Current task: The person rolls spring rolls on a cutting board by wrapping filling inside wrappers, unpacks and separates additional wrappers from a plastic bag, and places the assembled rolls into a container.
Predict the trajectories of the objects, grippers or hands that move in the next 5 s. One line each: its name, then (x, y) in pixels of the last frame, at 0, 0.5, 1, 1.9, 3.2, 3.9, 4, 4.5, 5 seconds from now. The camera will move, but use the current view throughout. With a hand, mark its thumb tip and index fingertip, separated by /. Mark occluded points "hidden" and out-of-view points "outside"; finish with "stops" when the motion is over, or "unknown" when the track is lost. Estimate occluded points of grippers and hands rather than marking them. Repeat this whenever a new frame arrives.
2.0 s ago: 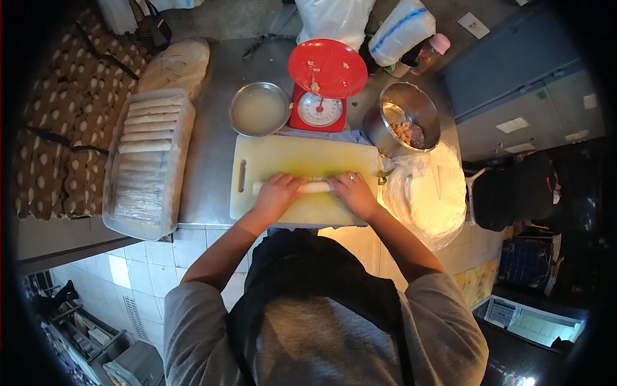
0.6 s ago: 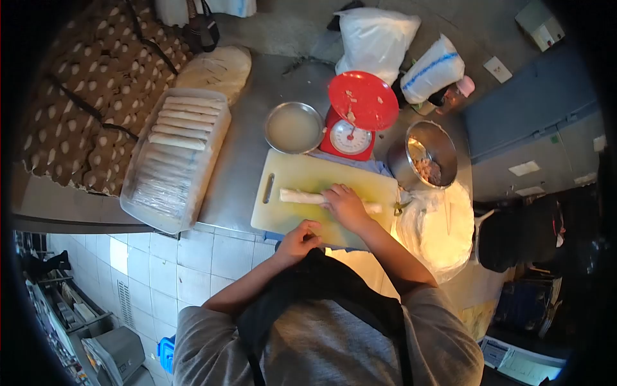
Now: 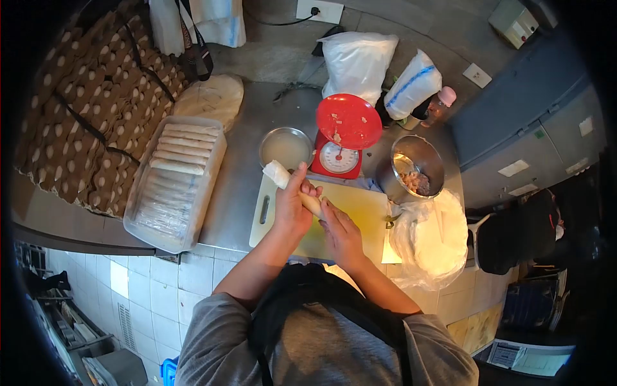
spring roll: (303, 195) (327, 211) (347, 236) (366, 242) (368, 232) (342, 197) (341, 195) (332, 187) (330, 209)
left hand: (299, 164)/(300, 178) (362, 223)/(343, 217) (368, 241)/(362, 227) (385, 255)/(378, 250) (389, 247)/(387, 237) (369, 186)/(347, 197) (362, 187)/(343, 194) (348, 180)/(342, 178) (285, 183)/(290, 179)
right hand: (322, 224)/(324, 202) (349, 231)/(360, 212) (343, 265)/(348, 238) (376, 279)/(368, 244) (372, 249)/(372, 230) (327, 232)/(344, 204) (325, 230)/(341, 203) (334, 204)/(340, 178) (364, 225)/(356, 205)

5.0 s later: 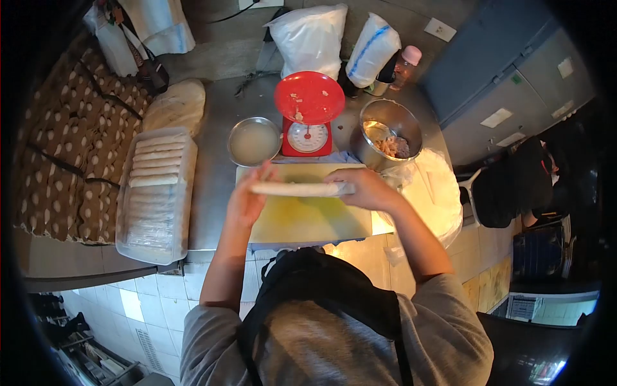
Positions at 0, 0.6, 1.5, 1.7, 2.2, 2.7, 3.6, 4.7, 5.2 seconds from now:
spring roll: (303, 189) (304, 196) (319, 202) (326, 203) (335, 207) (323, 186) (315, 208) (309, 219) (308, 227)
left hand: (253, 172)/(257, 168) (325, 203)/(311, 202) (342, 213)/(332, 209) (349, 215)/(337, 214) (360, 223)/(350, 217) (346, 184)/(330, 186) (262, 210)/(260, 204) (270, 223)/(269, 216) (228, 233)/(225, 226)
right hand: (341, 199)/(328, 181) (319, 227)/(320, 204) (332, 227)/(324, 202) (341, 225)/(330, 205) (353, 223)/(341, 206) (343, 221)/(329, 192) (341, 217)/(333, 202) (330, 224)/(326, 214) (316, 234)/(309, 218)

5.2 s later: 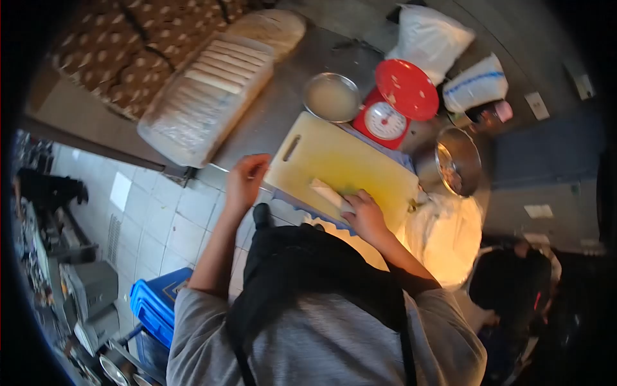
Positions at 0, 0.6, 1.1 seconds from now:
spring roll: (342, 204) (245, 117) (199, 86)
left hand: (265, 166)/(266, 158) (158, 124)/(162, 117) (157, 120)/(162, 113)
right hand: (345, 214)/(347, 196) (244, 127)/(244, 112) (200, 90)/(202, 77)

